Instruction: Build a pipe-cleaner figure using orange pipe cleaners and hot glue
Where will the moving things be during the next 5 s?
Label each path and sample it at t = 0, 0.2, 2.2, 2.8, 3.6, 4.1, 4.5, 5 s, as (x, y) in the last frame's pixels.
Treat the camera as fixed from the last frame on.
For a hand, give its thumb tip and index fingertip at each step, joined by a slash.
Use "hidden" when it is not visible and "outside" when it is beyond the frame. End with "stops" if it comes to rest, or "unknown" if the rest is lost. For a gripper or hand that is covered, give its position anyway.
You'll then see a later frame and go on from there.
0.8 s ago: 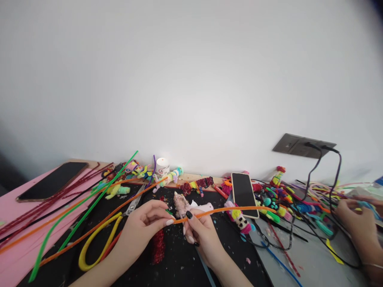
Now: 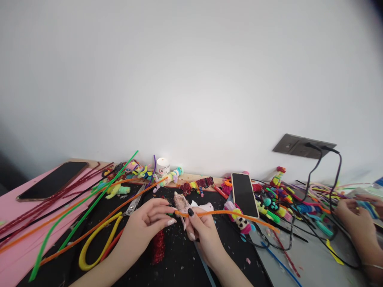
orange pipe cleaner: (226, 212) (226, 210) (219, 209) (208, 207) (221, 208) (220, 204) (214, 206) (211, 212)
left hand: (171, 219)/(167, 206) (170, 214)/(166, 199) (166, 215)/(166, 204) (171, 219)/(169, 210) (172, 225)/(174, 222) (172, 229)/(176, 220) (169, 220)/(170, 206) (167, 220)/(170, 240)
right hand: (191, 208)/(187, 227) (192, 207)/(188, 225) (191, 207)/(187, 225) (187, 215)/(183, 230) (185, 213)/(181, 235) (181, 216)/(179, 240) (191, 208)/(185, 225) (182, 223)/(182, 239)

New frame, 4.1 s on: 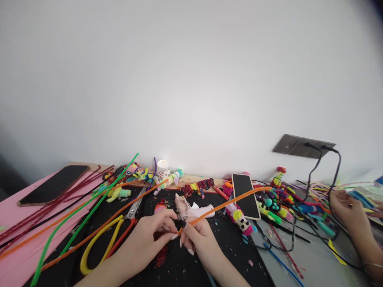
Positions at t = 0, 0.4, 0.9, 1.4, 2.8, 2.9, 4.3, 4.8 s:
orange pipe cleaner: (221, 206) (215, 208) (213, 214) (215, 215) (215, 221) (214, 221) (216, 222) (236, 230)
left hand: (174, 232)/(178, 222) (171, 223)/(171, 208) (169, 222)/(172, 242) (176, 234)/(175, 253) (175, 246)/(169, 257) (175, 246)/(169, 258) (172, 240)/(169, 254) (175, 229)/(178, 228)
right hand: (182, 218)/(181, 243) (192, 210)/(187, 228) (184, 226)/(184, 242) (183, 230)/(184, 244) (179, 234)/(179, 252) (179, 235)/(179, 252) (179, 232)/(176, 251) (185, 218)/(181, 237)

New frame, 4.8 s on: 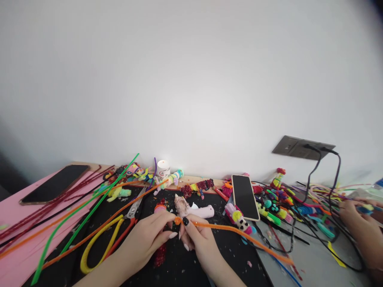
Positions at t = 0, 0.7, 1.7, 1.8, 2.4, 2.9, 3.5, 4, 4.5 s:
orange pipe cleaner: (235, 230) (223, 248) (234, 243) (232, 243) (229, 244) (240, 239) (234, 228) (239, 235) (241, 241)
right hand: (184, 218)/(181, 237) (180, 227)/(179, 248) (181, 224)/(178, 248) (180, 224)/(177, 249) (180, 224)/(178, 250) (183, 221)/(181, 244) (183, 222)/(180, 246) stops

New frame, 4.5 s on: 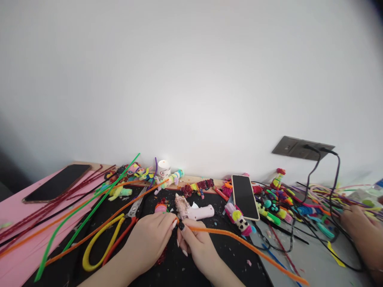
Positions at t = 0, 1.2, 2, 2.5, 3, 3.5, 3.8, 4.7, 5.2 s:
orange pipe cleaner: (241, 240) (231, 212) (226, 204) (217, 200) (224, 204) (214, 205) (234, 214) (223, 199) (219, 203)
left hand: (172, 222)/(173, 226) (175, 229)/(169, 241) (174, 231)/(166, 248) (175, 231)/(171, 238) (174, 234)/(169, 247) (177, 238)/(166, 251) (174, 238)/(165, 254) (176, 239)/(167, 241) (174, 236)/(168, 245)
right hand: (181, 222)/(179, 246) (185, 216)/(184, 241) (178, 222)/(181, 241) (186, 213)/(187, 230) (180, 224)/(185, 242) (179, 229)/(182, 241) (180, 230)/(183, 244) (185, 218)/(189, 233) (183, 222)/(188, 237)

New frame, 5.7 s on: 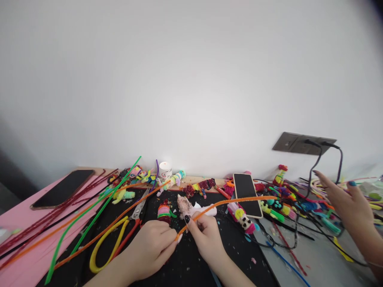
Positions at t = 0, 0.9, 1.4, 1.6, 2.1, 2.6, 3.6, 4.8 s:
orange pipe cleaner: (223, 202) (182, 186) (116, 165) (125, 160) (129, 161) (134, 164) (134, 164) (123, 157)
pale pink hot glue gun: (194, 210) (194, 210) (194, 210) (194, 210) (191, 216) (207, 222) (209, 227) (209, 227)
left hand: (175, 237)/(168, 251) (177, 220)/(169, 215) (148, 184)/(146, 189) (146, 182)/(143, 187) (147, 185)/(145, 192) (150, 188)/(147, 196) (145, 186)/(146, 188) (138, 182)/(138, 185)
right hand: (187, 218)/(191, 234) (169, 215)/(175, 229) (146, 230)/(150, 234) (121, 243)/(127, 227) (211, 222)/(194, 204) (226, 232)/(210, 213) (180, 204)/(179, 190) (104, 255)/(119, 238)

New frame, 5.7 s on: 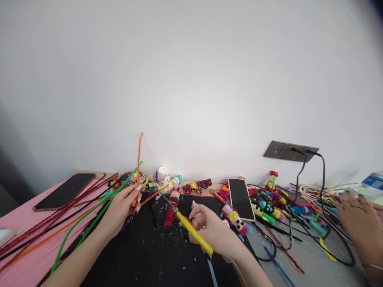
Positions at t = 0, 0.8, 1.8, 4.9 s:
orange pipe cleaner: (138, 167) (192, 202) (198, 201) (179, 200)
yellow and red scissors: (184, 223) (202, 206) (208, 202) hidden
left hand: (144, 187)/(144, 190) (169, 210)/(173, 221) (168, 213)/(161, 230) (143, 203)/(135, 219)
right hand: (189, 236)/(191, 219) (184, 205)/(193, 207) (191, 200)/(200, 203) unknown

